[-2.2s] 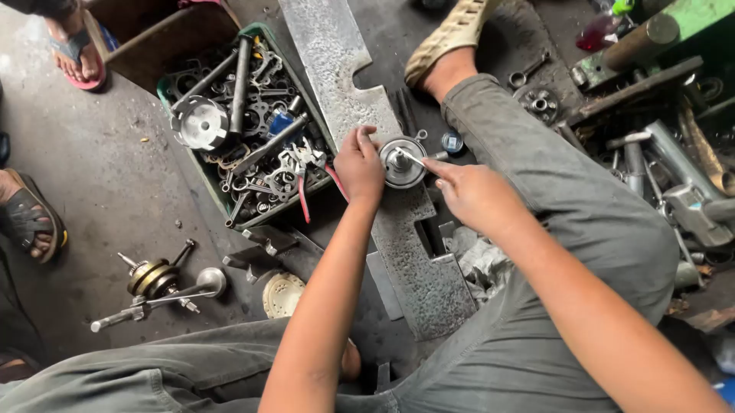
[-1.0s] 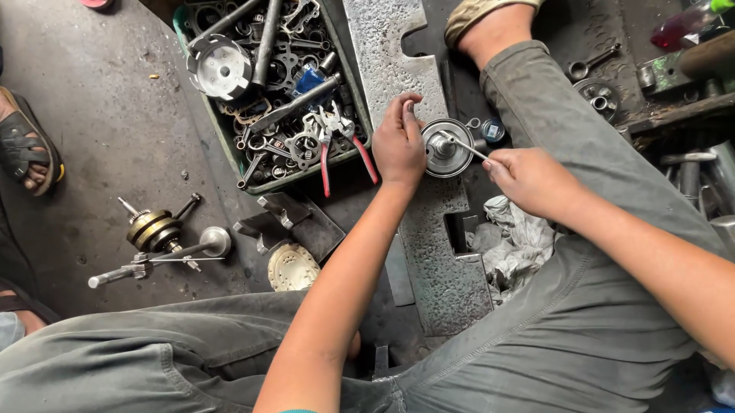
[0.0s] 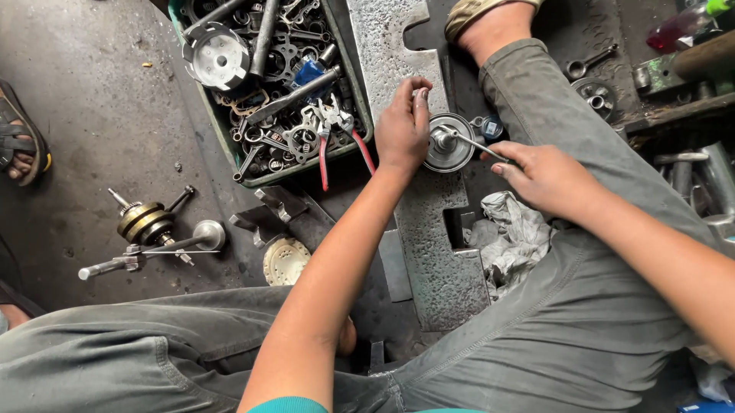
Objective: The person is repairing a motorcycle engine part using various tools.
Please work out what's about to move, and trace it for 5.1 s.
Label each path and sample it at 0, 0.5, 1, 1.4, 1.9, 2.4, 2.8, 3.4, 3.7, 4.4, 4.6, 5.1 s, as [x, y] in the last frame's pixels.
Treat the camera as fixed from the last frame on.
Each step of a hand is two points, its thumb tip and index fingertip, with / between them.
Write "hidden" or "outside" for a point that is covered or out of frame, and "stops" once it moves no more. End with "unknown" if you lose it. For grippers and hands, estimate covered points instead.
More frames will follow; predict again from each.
left hand: [421, 94]/[425, 87] [417, 84]/[418, 93] [415, 88]/[420, 94] [413, 89]/[419, 92] [434, 85]/[426, 86] [431, 76]/[441, 105] [469, 75]/[468, 110] [435, 75]/[455, 106] [435, 79]/[451, 103] [421, 83]/[435, 86] stops
right hand: [497, 169]/[487, 154] [497, 171]/[497, 149] [495, 166]/[491, 171] [489, 165]/[500, 157] [496, 178]/[510, 171] [496, 173]/[491, 139] [496, 180]/[494, 152] [500, 172]/[493, 152] [499, 172]/[497, 151] [500, 167]/[493, 147] stops

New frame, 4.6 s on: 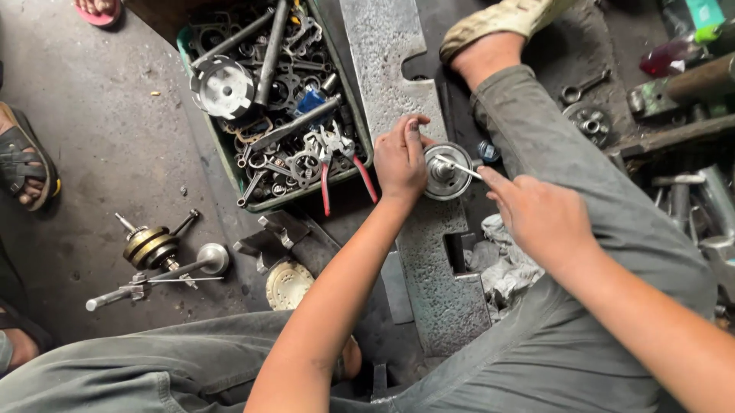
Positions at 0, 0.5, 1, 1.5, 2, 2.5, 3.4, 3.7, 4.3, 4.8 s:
thin green-handled metal tool: [477, 176] [479, 181] [474, 176] [492, 188] [484, 180] [486, 192] [484, 184] [497, 180] [482, 183] [485, 185]
left hand: [412, 125]/[426, 123] [416, 126]/[426, 125] [414, 130]/[421, 126] [423, 133]/[432, 128] [425, 126]/[437, 130] [421, 128]/[429, 128] [423, 129]/[431, 128] [429, 132]/[426, 138] [429, 136]/[432, 143] [431, 138]/[430, 148]
right hand: [492, 201]/[485, 174] [491, 203]/[483, 177] [493, 202]/[478, 170] [493, 204]/[493, 199] [492, 205]/[489, 175] [486, 208]/[472, 193] [488, 202]/[483, 181] [508, 200]/[504, 176] [488, 201]/[490, 186] [490, 202]/[500, 201]

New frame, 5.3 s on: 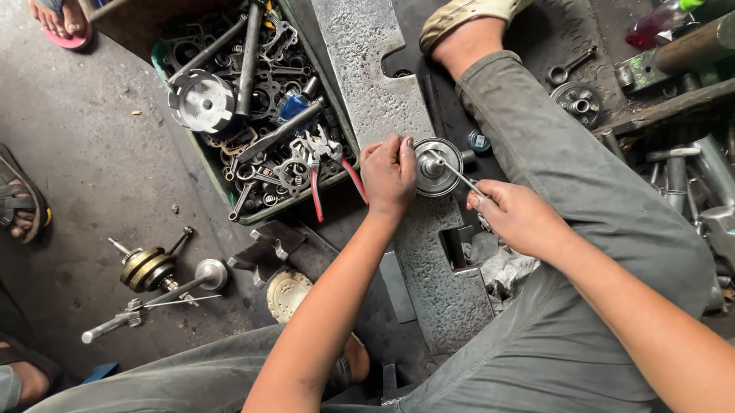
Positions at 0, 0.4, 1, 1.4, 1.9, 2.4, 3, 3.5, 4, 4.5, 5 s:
thin green-handled metal tool: [472, 187] [483, 186] [498, 185] [508, 160] [512, 155] hidden hidden hidden hidden hidden hidden
small dark-handled hammer: [676, 172] [676, 172] [676, 172] [676, 172] [676, 172] [676, 172] [671, 178] outside [509, 190] [479, 202] [473, 200]
left hand: [409, 140]/[407, 152] [401, 136]/[399, 153] [410, 156]/[401, 160] [441, 190]/[409, 132] [418, 179]/[419, 133] [420, 143]/[409, 147] [427, 206]/[434, 137] [443, 200]/[415, 134] [426, 203]/[421, 139] [434, 199]/[420, 138] [434, 200]/[416, 137]
right hand: [473, 199]/[476, 206] [492, 207]/[497, 199] [510, 206]/[508, 189] [517, 180]/[517, 176] [518, 180]/[519, 160] [468, 216]/[467, 212] [659, 179]/[687, 180] [718, 125]/outside [487, 207]/[505, 173] [468, 210]/[471, 184] [462, 206]/[468, 178]

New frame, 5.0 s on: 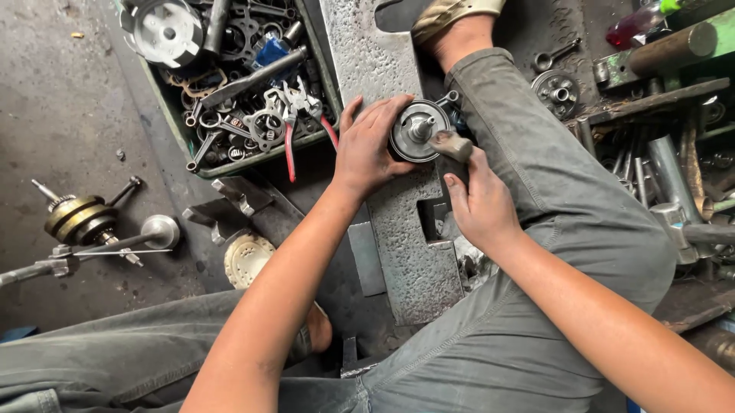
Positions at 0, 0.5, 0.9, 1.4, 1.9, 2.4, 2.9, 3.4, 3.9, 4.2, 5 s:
small dark-handled hammer: [457, 169] [463, 170] [458, 165] [457, 166] [457, 160] [455, 157] [453, 158] [454, 167] [454, 160] [451, 155] [460, 161]
left hand: [416, 166]/[407, 95] [412, 165]/[402, 95] [409, 159]/[397, 99] [401, 152]/[394, 102] [404, 163]/[445, 75] [423, 165]/[439, 94] [438, 154]/[420, 89] [404, 164]/[445, 94] [420, 160]/[427, 91] [419, 158]/[417, 90] [424, 166]/[430, 94]

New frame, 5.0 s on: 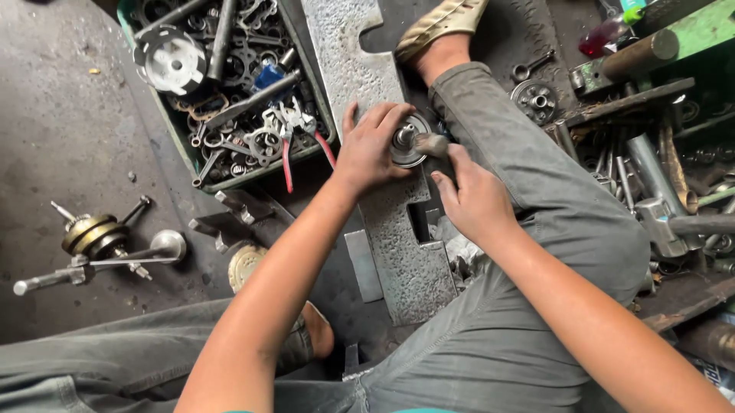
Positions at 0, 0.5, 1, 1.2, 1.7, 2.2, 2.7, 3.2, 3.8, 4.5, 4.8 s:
small dark-handled hammer: [443, 165] [444, 156] [444, 153] [441, 160] [441, 161] [436, 158] [435, 161] [436, 164] [442, 153] [447, 151] [456, 154]
left hand: [413, 174]/[414, 107] [402, 171]/[384, 113] [401, 171]/[379, 114] [398, 171]/[377, 115] [396, 171]/[376, 119] [410, 164]/[377, 124] [401, 170]/[407, 100] [420, 162]/[383, 106] [402, 165]/[379, 113] [397, 164]/[375, 108] [411, 167]/[414, 82]
right hand: [436, 174]/[446, 150] [439, 167]/[450, 142] [441, 165]/[454, 140] [436, 172]/[447, 148] [436, 167]/[447, 146] [435, 165]/[448, 144] [430, 169]/[445, 151] [425, 170]/[441, 156] [439, 156]/[449, 138] [442, 164]/[454, 139] [447, 164]/[458, 146]

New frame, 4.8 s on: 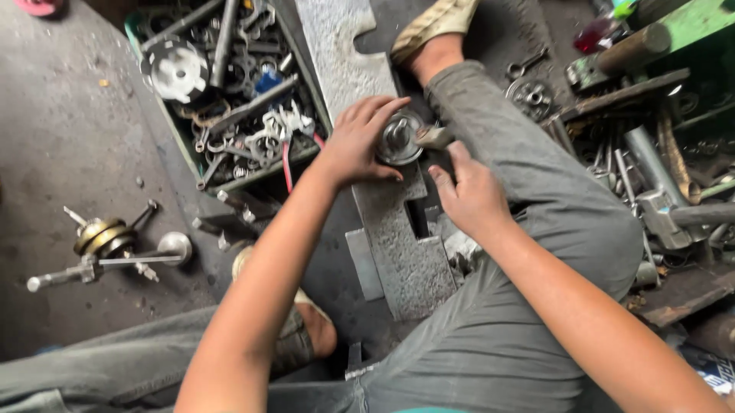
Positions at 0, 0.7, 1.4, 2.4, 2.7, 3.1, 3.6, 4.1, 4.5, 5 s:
steel crankshaft with round bearing: [397, 137] [401, 130] [398, 141] [398, 135] [404, 137] [401, 136] [405, 137] [413, 147] stops
small dark-handled hammer: [442, 158] [434, 153] [443, 159] [446, 146] [445, 143] [442, 156] [490, 134] [611, 109] outside outside
left hand: [400, 173]/[399, 92] [411, 164]/[395, 104] [395, 166]/[398, 107] [396, 170]/[388, 89] [401, 173]/[410, 107] [397, 171]/[375, 111] [401, 161]/[369, 118] [378, 32]/[378, 37] [361, 145]/[366, 115] [560, 74]/[590, 18]
right hand: [434, 169]/[444, 151] [426, 165]/[439, 149] [427, 168]/[437, 153] [432, 161]/[449, 148] [429, 162]/[445, 145] [428, 168]/[442, 153] [459, 147]/[465, 145] [575, 99]/[553, 102] [450, 119]/[446, 116] [523, 126]/[510, 117]

